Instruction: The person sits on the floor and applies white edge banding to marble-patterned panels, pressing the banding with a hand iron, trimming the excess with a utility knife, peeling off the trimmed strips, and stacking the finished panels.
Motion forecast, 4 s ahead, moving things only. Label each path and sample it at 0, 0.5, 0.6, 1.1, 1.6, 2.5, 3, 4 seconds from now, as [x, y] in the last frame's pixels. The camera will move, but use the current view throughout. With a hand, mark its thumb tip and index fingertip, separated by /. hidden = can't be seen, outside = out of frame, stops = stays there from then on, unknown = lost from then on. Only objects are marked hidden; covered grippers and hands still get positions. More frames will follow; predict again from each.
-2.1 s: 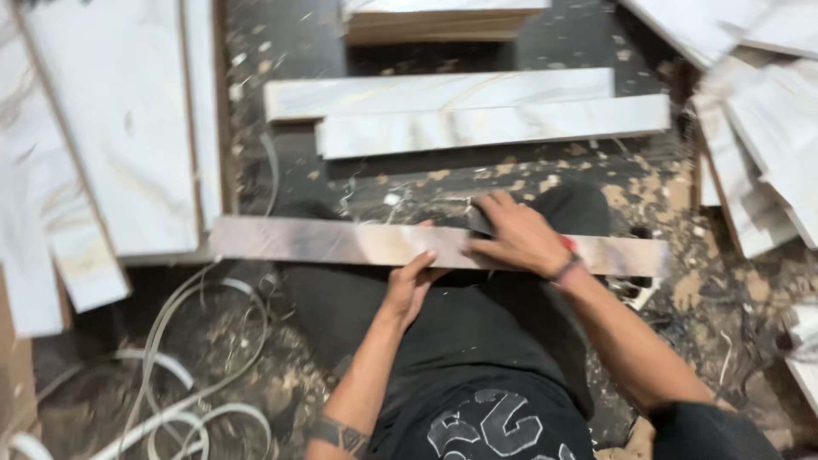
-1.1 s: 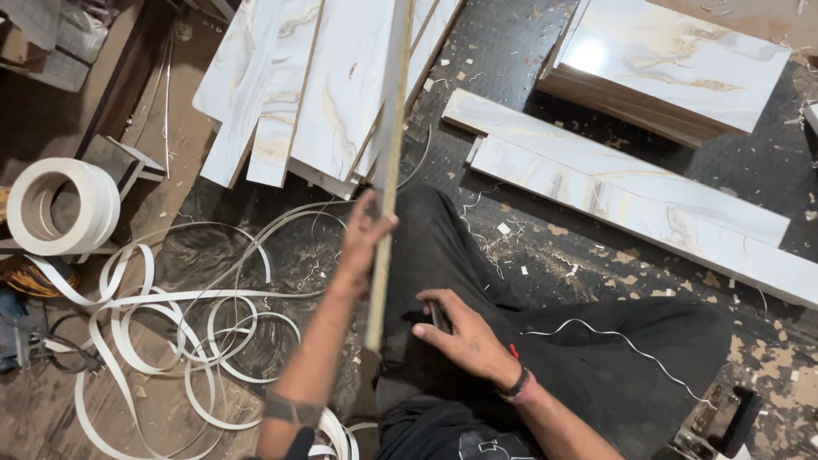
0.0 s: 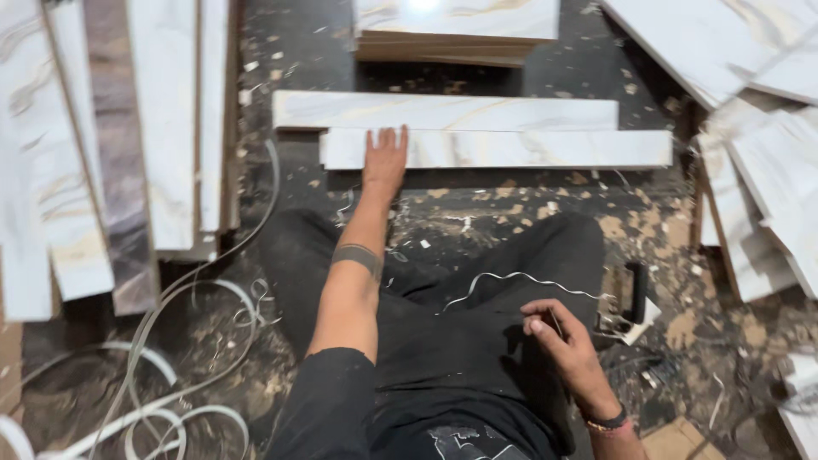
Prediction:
white marble strip: [498, 149] [565, 174] [615, 173] [477, 211] [471, 289] [486, 283] [476, 280] [457, 283]
flat dark metal trimming blade: [543, 326] [552, 326] [563, 287] [595, 281] [655, 281] [742, 313] [744, 310] [494, 254]
left hand: [399, 160]/[404, 120] [424, 228]/[414, 169] [458, 251]/[436, 193] [441, 193]/[454, 167] [403, 281]/[409, 271] [400, 280]/[389, 248] [403, 280]/[390, 246] [434, 284]/[440, 270]
right hand: [533, 323]/[526, 313] [557, 267]/[538, 257] [570, 236]/[556, 225] [565, 303]/[554, 268] [681, 273]/[659, 262] [674, 290]/[670, 282] [684, 297]/[674, 285] [457, 250]/[452, 249]

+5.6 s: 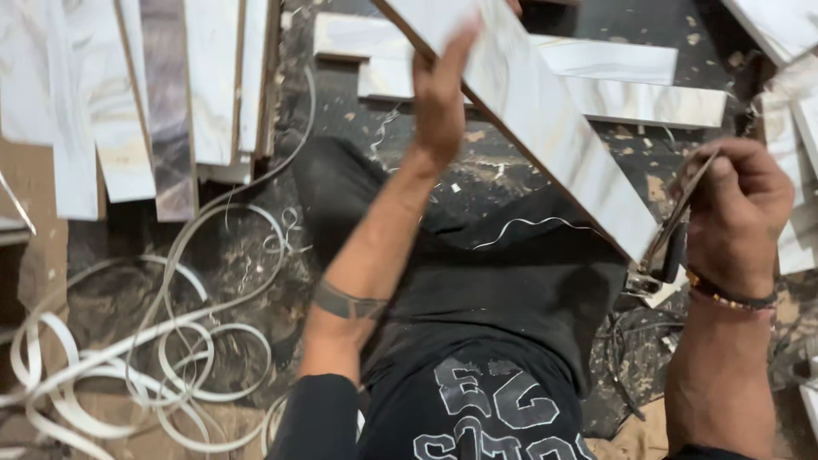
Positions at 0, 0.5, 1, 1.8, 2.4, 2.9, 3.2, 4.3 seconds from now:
white marble strip: [511, 89] [600, 103] [465, 220] [456, 216] [456, 217] [473, 222] [499, 212] [535, 216]
flat dark metal trimming blade: [677, 215] [681, 287] [695, 291] [755, 261] [629, 220] [725, 245] [733, 248] [535, 184]
left hand: [465, 49]/[486, 37] [610, 153]/[676, 50] [529, 265]/[541, 207] [536, 262]/[546, 206] [502, 224]/[489, 163] [289, 176]/[287, 168] [348, 166]/[332, 126] [362, 183]/[346, 142]
right hand: [716, 159]/[702, 163] [741, 243]/[728, 239] [705, 270]/[700, 264] [686, 239]/[681, 234] [575, 213]/[572, 211] [666, 235]/[661, 230] [672, 238]/[662, 234] [483, 179]/[480, 178]

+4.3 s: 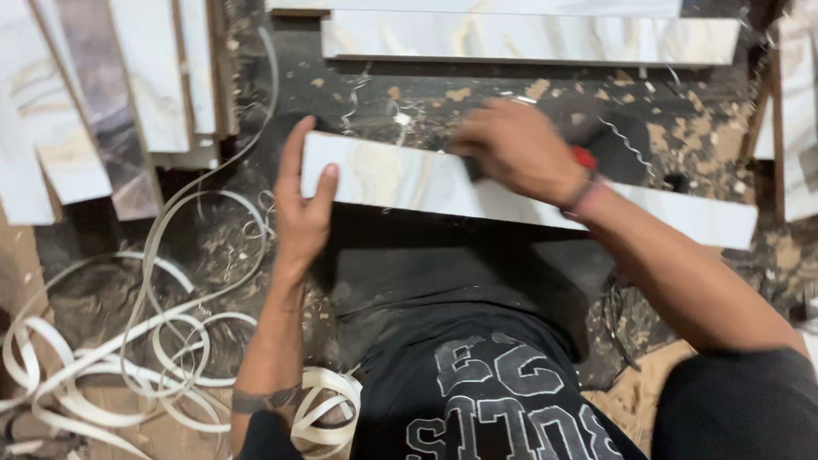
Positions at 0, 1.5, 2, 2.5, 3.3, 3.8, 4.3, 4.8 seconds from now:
white marble strip: [524, 192] [501, 225] [68, 61] outside outside stops
white marble strip: [530, 38] [530, 38] [530, 38] [530, 38] [542, 39] [563, 49] [654, 80] [561, 147]
flat dark metal trimming blade: [524, 153] [620, 188] [443, 168] [539, 185] [575, 228] [575, 241] [645, 210] [779, 211]
left hand: [331, 168]/[307, 121] [342, 199]/[337, 190] [178, 215]/[184, 211] [98, 173]/[38, 184] [403, 108]/[400, 65] [420, 112]/[405, 58] [506, 238]/[508, 168] [558, 167]/[561, 160]
right hand: [466, 151]/[463, 150] [536, 229]/[545, 167] [416, 168]/[432, 151] [514, 186]/[527, 177] [510, 241]/[515, 209] [513, 250]/[521, 213] [677, 186]/[681, 177] [800, 205]/[787, 205]

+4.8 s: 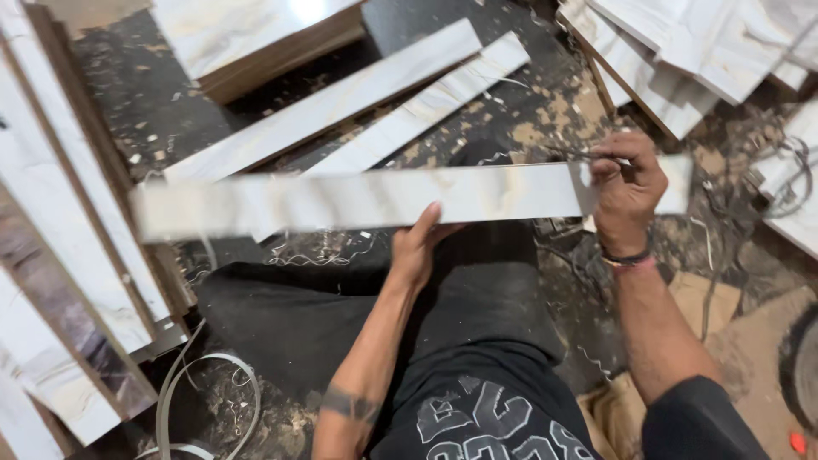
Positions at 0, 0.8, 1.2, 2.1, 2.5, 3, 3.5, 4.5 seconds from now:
white marble strip: [412, 198] [366, 264] [368, 266] [359, 269] [344, 263] [385, 263] [406, 263] [97, 289]
flat dark metal trimming blade: [601, 160] [594, 166] [615, 155] [635, 137] [577, 125] [288, 199] [306, 231] [439, 233]
left hand: [434, 208]/[442, 198] [322, 297]/[315, 289] [186, 337]/[152, 340] [182, 351]/[176, 344] [177, 327]/[145, 307] [282, 298]/[239, 272] [318, 297]/[250, 277] [137, 415]/[134, 407]
right hand: [608, 149]/[604, 152] [592, 139]/[582, 134] [568, 144]/[566, 137] [575, 142]/[573, 135] [531, 169]/[528, 170] [255, 266]/[255, 271] [244, 252]/[247, 249] [433, 215]/[430, 217]

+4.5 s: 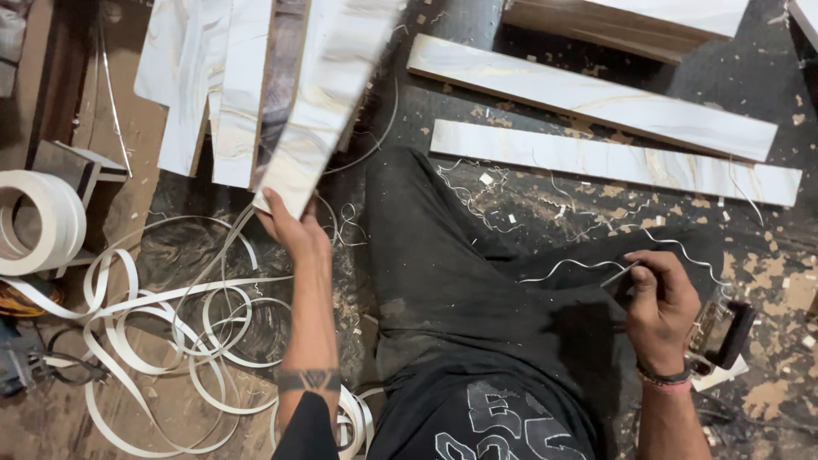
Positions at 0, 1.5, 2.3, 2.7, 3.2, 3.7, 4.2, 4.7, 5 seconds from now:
white marble strip: [332, 83] [295, 117] stops
white marble strip: [613, 162] [610, 165] [765, 149] [633, 99] [519, 246] [542, 236] [519, 232] [561, 272] [582, 278]
flat dark metal trimming blade: [626, 281] [644, 330] [642, 329] [732, 373] [730, 386] [762, 365] [800, 329] [760, 305] outside
left hand: [265, 195]/[260, 186] [478, 169]/[487, 130] [571, 202]/[576, 177] [650, 167]/[644, 115] [515, 245]/[507, 222] [525, 282]/[538, 228] [525, 274]/[543, 220] [592, 324]/[611, 267] [430, 191]/[415, 162]
right hand: [638, 264]/[631, 263] [609, 291]/[607, 286] [619, 286]/[618, 284] [796, 350]/[774, 344] [776, 359]/[768, 351] [760, 332]/[757, 328] [709, 310]/[705, 303] [694, 286]/[689, 280] [770, 346]/[766, 337]

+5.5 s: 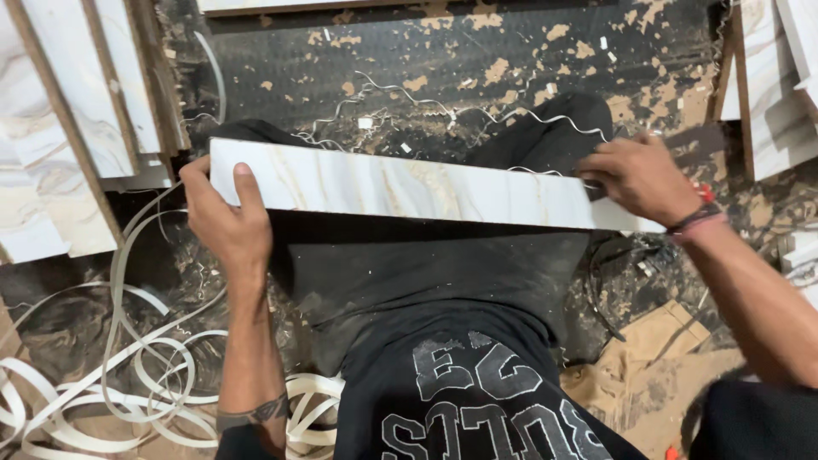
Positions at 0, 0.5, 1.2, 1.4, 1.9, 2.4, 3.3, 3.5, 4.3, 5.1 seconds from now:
white marble strip: [441, 190] [522, 205] [564, 205] [570, 206] [211, 22] [5, 94] outside stops
white marble strip with gold veins: [345, 4] [345, 4] [345, 4] [345, 4] [345, 4] [345, 4] outside [431, 14] [438, 205] [444, 203]
flat dark metal trimming blade: [654, 161] [367, 134] [472, 117] [515, 159] [539, 187] [513, 197] [541, 226] [542, 218] [642, 263] [641, 233]
left hand: [236, 170]/[218, 164] [312, 184]/[305, 167] [383, 174]/[379, 155] [375, 157]/[389, 160] [141, 190]/[140, 174] [37, 227]/[66, 219] [374, 21]/outside [376, 69]/[370, 9] [363, 246]/[363, 183] [552, 211]/[561, 146]
right hand: [588, 175]/[577, 168] [319, 130]/[318, 134] [466, 90]/[460, 86] [519, 138]/[506, 138] [540, 158]/[526, 159] [513, 177]/[503, 175] [539, 196]/[537, 197] [536, 188]/[534, 192] [682, 225]/[671, 223] [667, 188]/[662, 186]

